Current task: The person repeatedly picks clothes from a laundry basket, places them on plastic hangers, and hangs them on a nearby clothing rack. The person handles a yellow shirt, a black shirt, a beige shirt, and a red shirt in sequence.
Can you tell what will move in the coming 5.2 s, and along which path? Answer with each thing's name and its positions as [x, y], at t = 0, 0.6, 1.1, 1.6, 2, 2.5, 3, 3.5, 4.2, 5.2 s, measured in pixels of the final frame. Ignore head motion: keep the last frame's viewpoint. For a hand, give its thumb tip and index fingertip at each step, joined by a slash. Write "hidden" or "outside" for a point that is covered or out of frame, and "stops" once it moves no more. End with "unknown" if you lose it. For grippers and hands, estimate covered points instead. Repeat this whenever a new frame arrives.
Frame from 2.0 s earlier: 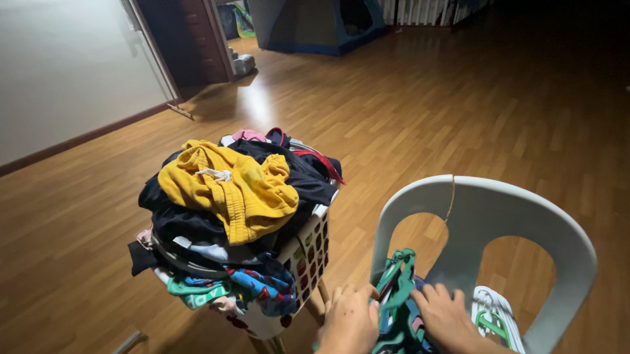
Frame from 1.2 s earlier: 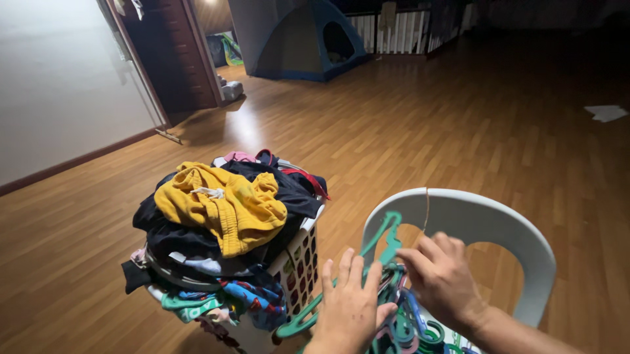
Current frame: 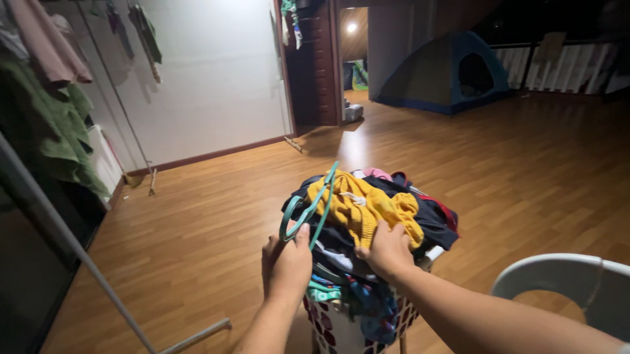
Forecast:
yellow shorts: [366, 206] [373, 214] [349, 214] [268, 277] [257, 315] [258, 322] [190, 353] outside [210, 309] [213, 257]
teal plastic hanger: [313, 208] [303, 206] [212, 137] [198, 225] [180, 259] [214, 278] [136, 274] [85, 288] [104, 210] [116, 135]
left hand: [305, 225]/[302, 236] [298, 221]/[295, 233] [216, 143]/[232, 155] [200, 227]/[216, 225] [189, 265]/[190, 253] [221, 288]/[215, 295] [150, 269]/[140, 243] [84, 269]/[91, 272] outside [17, 214]/outside
right hand: [361, 249]/[379, 224] [381, 246]/[386, 219] [345, 109]/[347, 85] [288, 136]/[297, 114] [314, 176]/[315, 142] [257, 215]/[253, 200] [153, 338]/[180, 296] [162, 324]/[159, 293] [235, 228]/[204, 190] [287, 123]/[272, 112]

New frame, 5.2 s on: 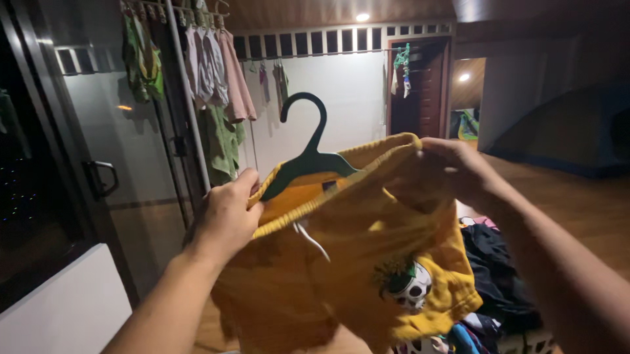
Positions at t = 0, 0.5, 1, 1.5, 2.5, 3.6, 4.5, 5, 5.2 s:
yellow shorts: [345, 251] [346, 238] [368, 266] [334, 236] [166, 171] outside outside outside outside
teal plastic hanger: [310, 162] [298, 153] [326, 181] [317, 153] [130, 51] outside outside outside outside
left hand: [258, 198]/[251, 186] [254, 193]/[248, 171] [217, 210]/[224, 195] [243, 203]/[241, 171] [21, 110]/[6, 84] outside outside outside outside
right hand: [413, 166]/[401, 157] [451, 193]/[438, 191] [384, 197]/[377, 178] [378, 182]/[368, 168] [268, 103]/[257, 108] outside outside outside outside

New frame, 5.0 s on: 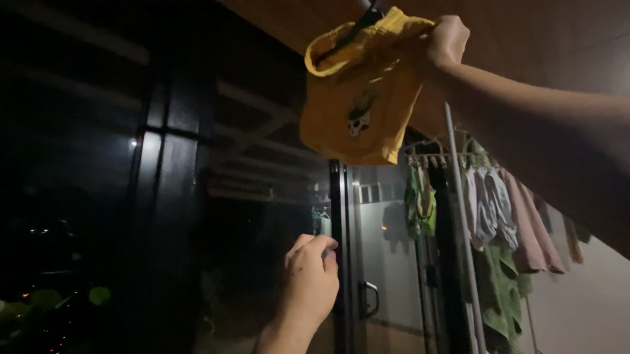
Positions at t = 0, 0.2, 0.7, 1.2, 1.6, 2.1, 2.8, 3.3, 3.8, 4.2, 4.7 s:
yellow shorts: [362, 90] [365, 99] [358, 105] [422, 108] hidden hidden hidden hidden hidden hidden hidden
teal plastic hanger: [366, 20] [366, 29] [366, 44] hidden hidden hidden hidden hidden hidden hidden hidden
left hand: [332, 247]/[334, 241] [328, 245]/[329, 237] [322, 249]/[324, 241] [368, 285]/[370, 274] outside unknown
right hand: [414, 34]/[424, 38] [421, 40]/[426, 42] [423, 35]/[414, 45] [496, 176]/[496, 172] outside unknown

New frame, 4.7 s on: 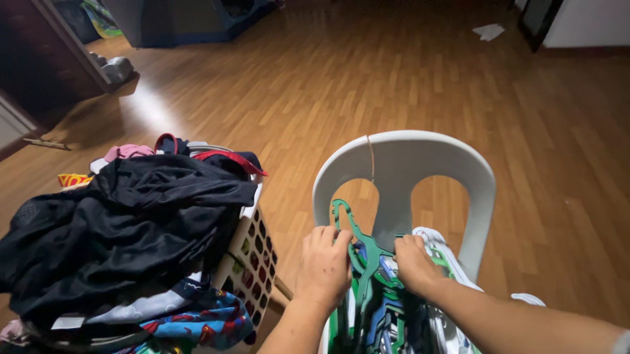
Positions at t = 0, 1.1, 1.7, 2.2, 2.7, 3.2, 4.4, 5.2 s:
black shorts: [123, 231] [123, 231] [124, 207] [75, 219] [78, 249] [135, 270] [118, 313] outside
teal plastic hanger: [368, 256] [129, 193] outside outside outside outside [11, 340] outside
left hand: [347, 257]/[350, 239] [131, 258]/[135, 249] outside outside outside outside [63, 332]/[58, 337] outside
right hand: [399, 265]/[399, 255] [167, 262]/[158, 192] [126, 287]/[115, 251] outside outside [147, 225]/[174, 198] [69, 306]/[47, 302] outside

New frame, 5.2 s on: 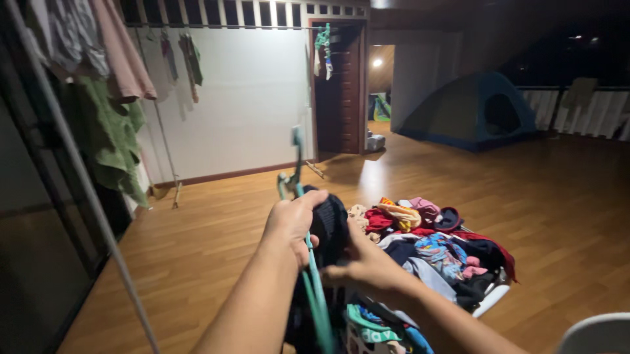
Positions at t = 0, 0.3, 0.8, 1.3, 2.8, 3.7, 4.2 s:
black shorts: [323, 265] [300, 266] [301, 247] [298, 247] [280, 288] [321, 281] [342, 279]
teal plastic hanger: [303, 231] [248, 222] [269, 302] [311, 341] [156, 225] [183, 257] [218, 221]
left hand: [322, 192]/[321, 203] [263, 185]/[276, 197] [277, 286]/[288, 292] [291, 312]/[302, 308] [183, 208]/[162, 206] [175, 199]/[177, 221] [187, 186]/[193, 208]
right hand: [324, 272]/[321, 215] [313, 217]/[308, 202] [323, 190]/[312, 189] [313, 155]/[307, 158] [305, 185]/[300, 189] [316, 195]/[320, 200] [327, 197]/[332, 204]

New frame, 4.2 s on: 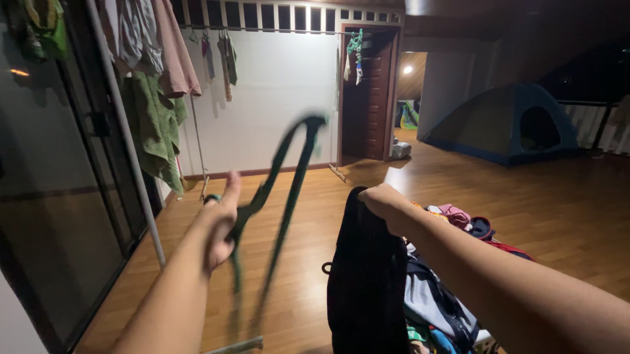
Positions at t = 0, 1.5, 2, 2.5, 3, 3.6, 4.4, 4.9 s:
black shorts: [367, 275] [324, 245] [303, 255] [313, 248] [295, 250] [290, 246] [290, 239] [288, 237]
teal plastic hanger: [258, 211] [284, 159] [286, 165] [287, 152] [265, 148] [259, 163] [269, 136] [267, 119]
left hand: [236, 177]/[236, 199] [318, 161]/[309, 161] [308, 179]/[305, 172] [310, 169]/[310, 161] [217, 189]/[222, 155] [199, 170]/[197, 162] [223, 176]/[230, 154] [211, 158]/[209, 144]
right hand: [358, 197]/[361, 205] [413, 149]/[403, 149] [367, 187]/[361, 186] [344, 176]/[329, 164] [343, 167]/[333, 155] [346, 184]/[331, 175] [372, 159]/[360, 152] [391, 155]/[384, 172]

